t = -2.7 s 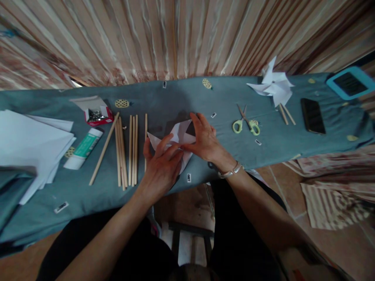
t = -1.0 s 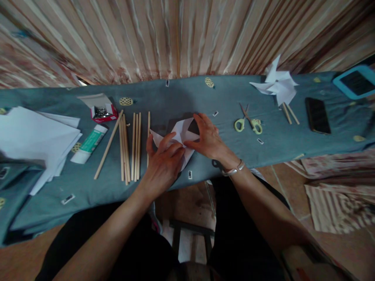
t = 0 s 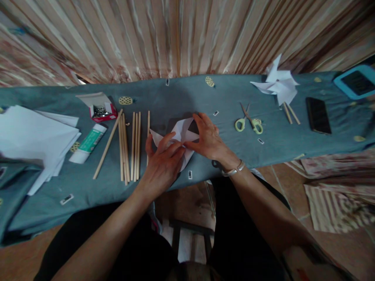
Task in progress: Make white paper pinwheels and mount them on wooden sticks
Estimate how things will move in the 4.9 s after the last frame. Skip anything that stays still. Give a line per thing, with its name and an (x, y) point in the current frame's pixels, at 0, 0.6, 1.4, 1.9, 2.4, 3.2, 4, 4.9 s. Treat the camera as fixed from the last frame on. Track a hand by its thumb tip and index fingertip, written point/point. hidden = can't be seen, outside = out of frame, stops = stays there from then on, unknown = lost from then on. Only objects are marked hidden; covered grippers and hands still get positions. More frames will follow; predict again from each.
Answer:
white paper pinwheel: (182, 140) (181, 140) (179, 143) (176, 143) (175, 146) (176, 144) (176, 143) (174, 137)
left hand: (182, 158)/(189, 153) (181, 158)/(189, 153) (172, 155)/(178, 144) (153, 158)/(156, 143) (171, 160)/(157, 151) (175, 152)/(167, 138) (181, 154)/(174, 130) (181, 145)/(175, 132)
right hand: (186, 143)/(191, 115) (184, 143)/(192, 115) (184, 143)/(192, 112) (185, 142)/(193, 108) (184, 142)/(192, 112) (183, 143)/(186, 116) (181, 141)/(189, 111) (177, 135)/(189, 106)

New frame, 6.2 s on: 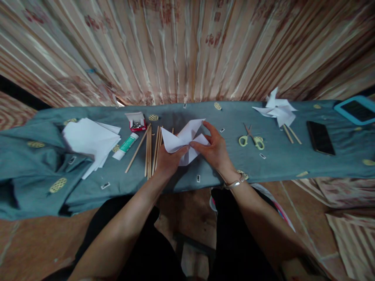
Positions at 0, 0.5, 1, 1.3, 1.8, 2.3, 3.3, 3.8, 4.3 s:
white paper pinwheel: (186, 143) (185, 141) (184, 141) (184, 140) (182, 138) (184, 140) (183, 139) (159, 130) (111, 125)
metal thumbtack: (189, 144) (188, 143) (187, 143) (188, 143) hidden hidden hidden (200, 133) (182, 132)
left hand: (192, 147)/(184, 139) (191, 147)/(182, 134) (188, 144)/(180, 134) (187, 144)/(179, 136) (184, 142)/(177, 136) (185, 144)/(178, 139) (185, 142)/(180, 140) (161, 134)/(155, 131) (121, 125)/(112, 119)
right hand: (188, 143)/(201, 122) (187, 141)/(200, 122) (186, 142)/(200, 121) (188, 143)/(202, 120) (190, 141)/(205, 120) (187, 142)/(201, 120) (186, 141)/(200, 121) (194, 131)/(202, 116) (183, 136)/(180, 133)

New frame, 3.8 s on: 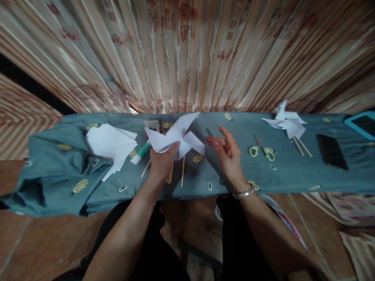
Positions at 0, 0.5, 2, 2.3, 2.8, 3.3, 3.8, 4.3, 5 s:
white paper pinwheel: (178, 138) (137, 133) (159, 132) (174, 133) (180, 134) (180, 135) (181, 136) (187, 137) (200, 144)
metal thumbtack: (216, 143) (198, 140) (198, 158) (200, 167) (200, 168) (206, 166) (206, 165) (204, 165) (206, 150)
left hand: (180, 142)/(173, 139) (146, 133)/(137, 127) (163, 135)/(155, 131) (177, 135)/(167, 132) (184, 136)/(175, 133) (183, 138)/(174, 134) (186, 137)/(176, 133) (188, 142)/(181, 139) (203, 149)/(200, 144)
right hand: (212, 141)/(217, 127) (198, 144)/(195, 141) (199, 160)/(198, 161) (202, 168)/(198, 166) (201, 169)/(199, 169) (209, 167)/(205, 168) (209, 165)/(207, 166) (207, 167)/(204, 170) (208, 151)/(207, 152)

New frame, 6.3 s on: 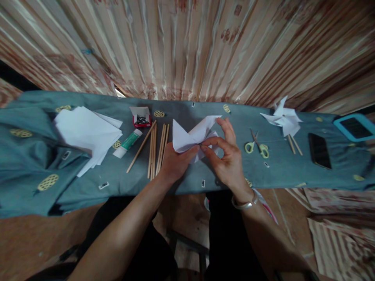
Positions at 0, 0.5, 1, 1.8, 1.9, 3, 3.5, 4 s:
white paper pinwheel: (196, 140) (197, 140) (197, 142) (196, 144) (196, 145) (197, 145) (196, 150) (197, 153)
metal thumbtack: (200, 144) (200, 144) (200, 146) (198, 148) (198, 148) (198, 148) (197, 153) (198, 155)
left hand: (199, 147)/(197, 142) (200, 147)/(196, 143) (199, 148)/(195, 145) (197, 148)/(193, 148) (197, 148)/(193, 148) (197, 149)/(193, 147) (197, 153)/(194, 151) unknown
right hand: (203, 146)/(201, 147) (202, 147)/(220, 118) (201, 148)/(220, 122) (200, 150)/(216, 125) (200, 150)/(216, 124) (199, 149)/(213, 127) (199, 153)/(210, 133) (199, 156)/(207, 138)

